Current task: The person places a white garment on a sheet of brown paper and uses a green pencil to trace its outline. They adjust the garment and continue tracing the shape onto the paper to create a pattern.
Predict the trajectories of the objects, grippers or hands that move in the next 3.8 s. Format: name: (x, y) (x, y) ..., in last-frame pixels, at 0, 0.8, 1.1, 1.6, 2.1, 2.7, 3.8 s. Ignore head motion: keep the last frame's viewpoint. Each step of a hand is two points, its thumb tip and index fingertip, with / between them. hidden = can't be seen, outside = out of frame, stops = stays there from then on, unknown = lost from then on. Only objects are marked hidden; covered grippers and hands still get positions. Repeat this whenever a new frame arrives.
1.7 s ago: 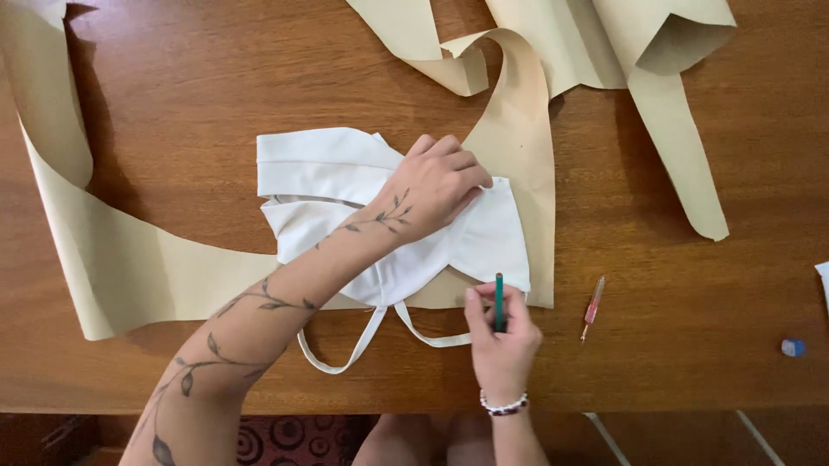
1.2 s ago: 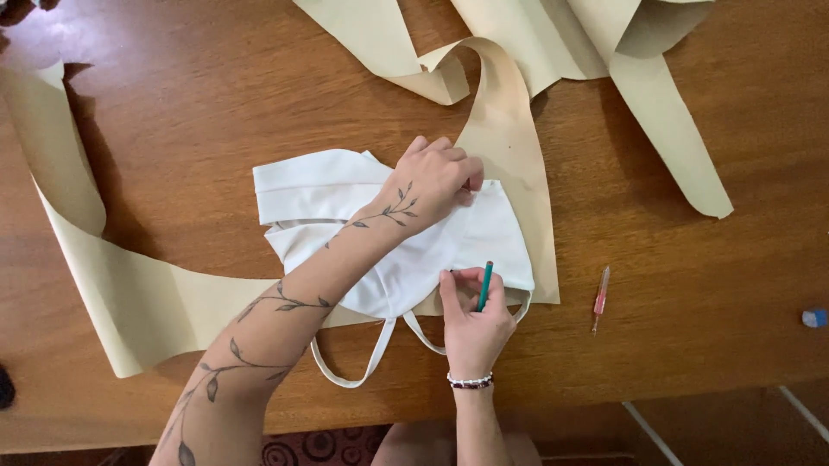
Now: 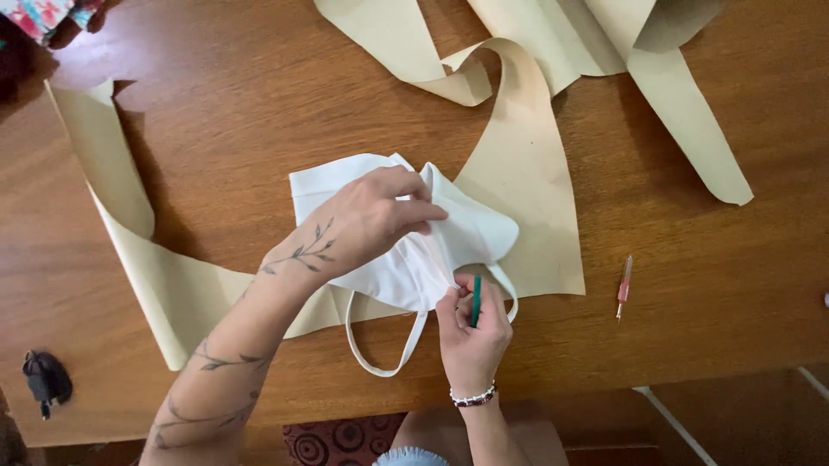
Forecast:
white garment: (395, 243) (310, 304) (380, 241) (388, 238) stops
green pencil: (475, 302) (381, 327) (485, 275) (495, 273) (497, 272) (500, 275) (549, 281)
left hand: (424, 220)/(441, 215) (347, 251)/(355, 244) (484, 216)/(488, 202) (489, 214)/(500, 187) (498, 195)/(502, 192) (492, 186)/(495, 186) (484, 244)/(494, 210)
right hand: (455, 290)/(455, 287) (344, 329)/(355, 321) (451, 273)/(465, 271) (462, 267)/(470, 266) (470, 264)/(476, 270) (476, 269)/(479, 269) (549, 271)/(512, 287)

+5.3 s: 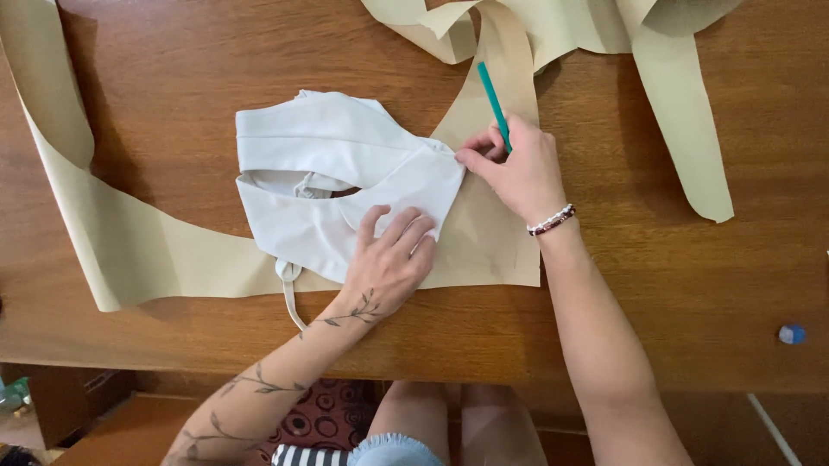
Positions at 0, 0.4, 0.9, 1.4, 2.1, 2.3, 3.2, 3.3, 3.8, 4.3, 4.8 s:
green pencil: (495, 109) (495, 107) (558, 125) (513, 199) (509, 197) (510, 196) (505, 215) (502, 220) (494, 234) (498, 226) (496, 234)
left hand: (428, 238)/(422, 250) (448, 233)/(429, 224) (444, 246)/(463, 171) (438, 251)/(466, 172) stops
right hand: (462, 155)/(500, 153) (461, 158)/(498, 154) (538, 125)/(531, 160) (485, 183)/(488, 182) (483, 180)/(484, 183) (484, 181)/(484, 183) (477, 200)/(478, 204) (476, 206)/(476, 209) (468, 219)/(468, 223) (471, 209)/(472, 214) (469, 219)/(470, 223)

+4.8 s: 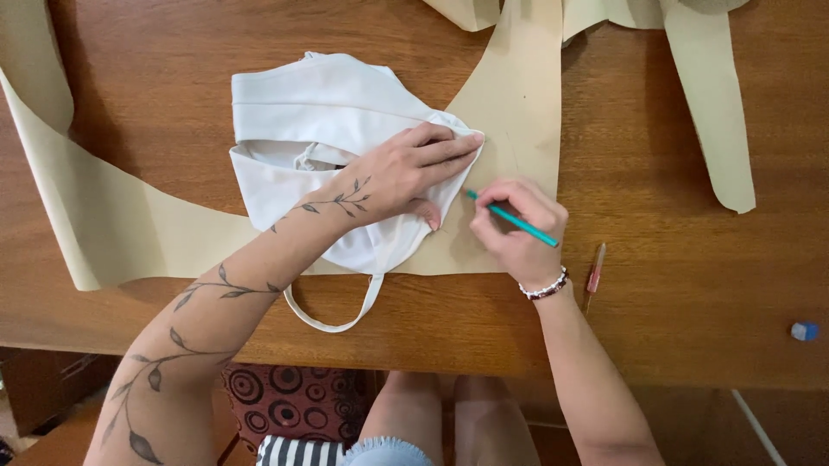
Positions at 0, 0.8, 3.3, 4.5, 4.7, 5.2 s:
white garment: (346, 160) (346, 161) (293, 146) stops
green pencil: (510, 217) (491, 249) (536, 187) (525, 187) (526, 187) (534, 181)
left hand: (440, 233)/(478, 155) (440, 235)/(476, 156) (559, 438)/(554, 434) (489, 76)/(495, 68) stops
right hand: (482, 201)/(482, 205) (462, 235)/(462, 240) (507, 158)/(523, 165) (494, 155)/(502, 161) (498, 154)/(503, 160) (511, 150)/(514, 156)

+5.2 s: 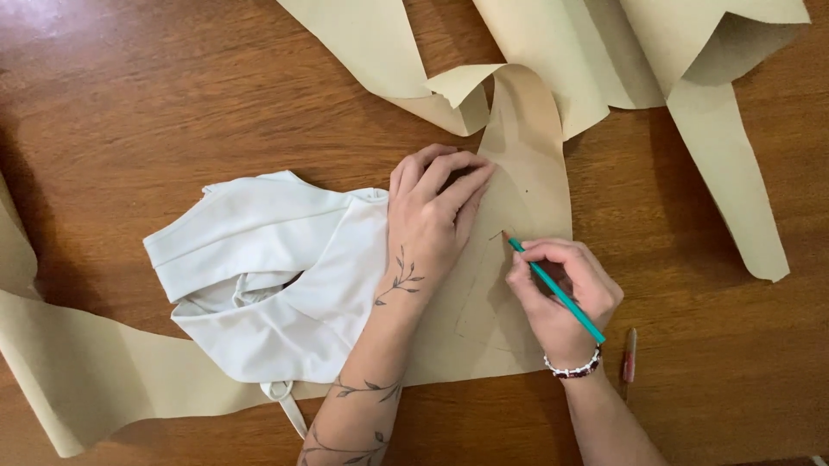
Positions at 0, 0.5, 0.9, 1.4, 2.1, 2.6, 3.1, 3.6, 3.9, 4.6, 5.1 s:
green pencil: (553, 287) (562, 295) (550, 289) (548, 294) (540, 317) (532, 333) (523, 353) (515, 368) (539, 346) (598, 243) (591, 240)
left hand: (485, 180)/(490, 169) (483, 179)/(489, 169) (492, 185)/(489, 170) (507, 202)/(489, 173) (507, 202)/(490, 172) (507, 203)/(490, 171) (507, 203)/(489, 173) (508, 203)/(490, 174) (507, 205)/(490, 172) (511, 204)/(500, 185) (513, 205)/(501, 184)
right hand: (521, 252)/(526, 261) (515, 259)/(528, 268) (505, 264)/(517, 268) (507, 265)/(515, 272) (495, 289)/(506, 295) (492, 308)/(497, 313) (487, 325)/(488, 334) (474, 344)/(481, 351) (489, 334)/(498, 337) (540, 241)/(546, 243) (535, 232)/(540, 236)

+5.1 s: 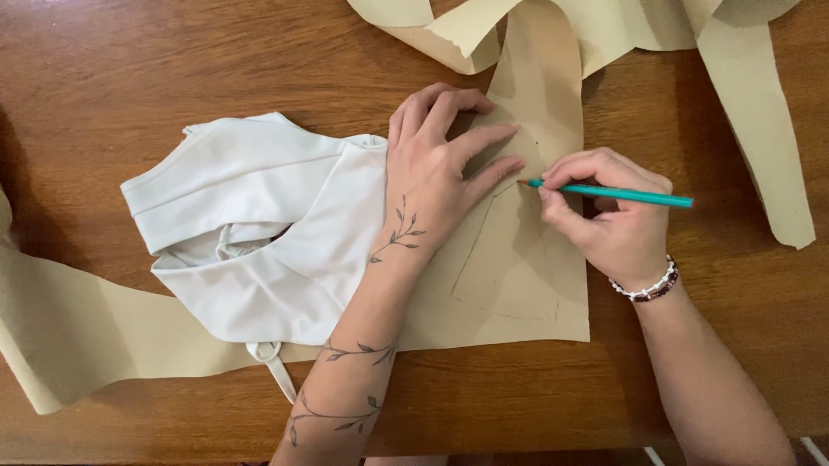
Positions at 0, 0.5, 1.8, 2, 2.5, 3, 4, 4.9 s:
green pencil: (606, 193) (614, 206) (633, 258) (634, 264) (638, 289) (641, 316) (629, 437) (481, 369)
right hand: (544, 186)/(550, 190) (550, 197)/(557, 199) (576, 248)/(576, 250) (575, 254)/(578, 257) (581, 276)/(583, 279) (584, 303)/(586, 308) (579, 375)/(591, 383) (459, 323)/(464, 334)

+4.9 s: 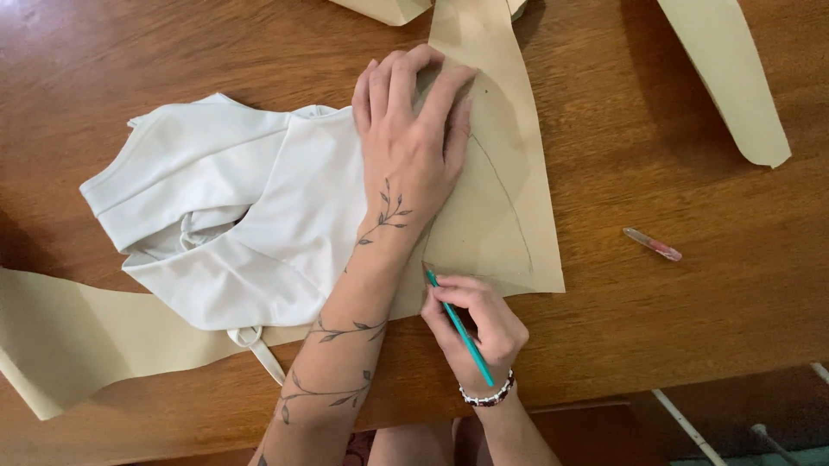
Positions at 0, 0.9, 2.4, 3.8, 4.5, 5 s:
green pencil: (459, 326) (500, 340) (605, 382) (514, 185) (520, 178) (523, 177)
left hand: (459, 91)/(467, 77) (463, 92)/(471, 76) (434, 91)/(461, 75) (440, 89)/(457, 78) stops
right hand: (433, 284)/(438, 294) (475, 291)/(481, 305) (570, 324)/(584, 338) (470, 151)/(476, 157) (481, 143)/(482, 150) (483, 140)/(487, 146)

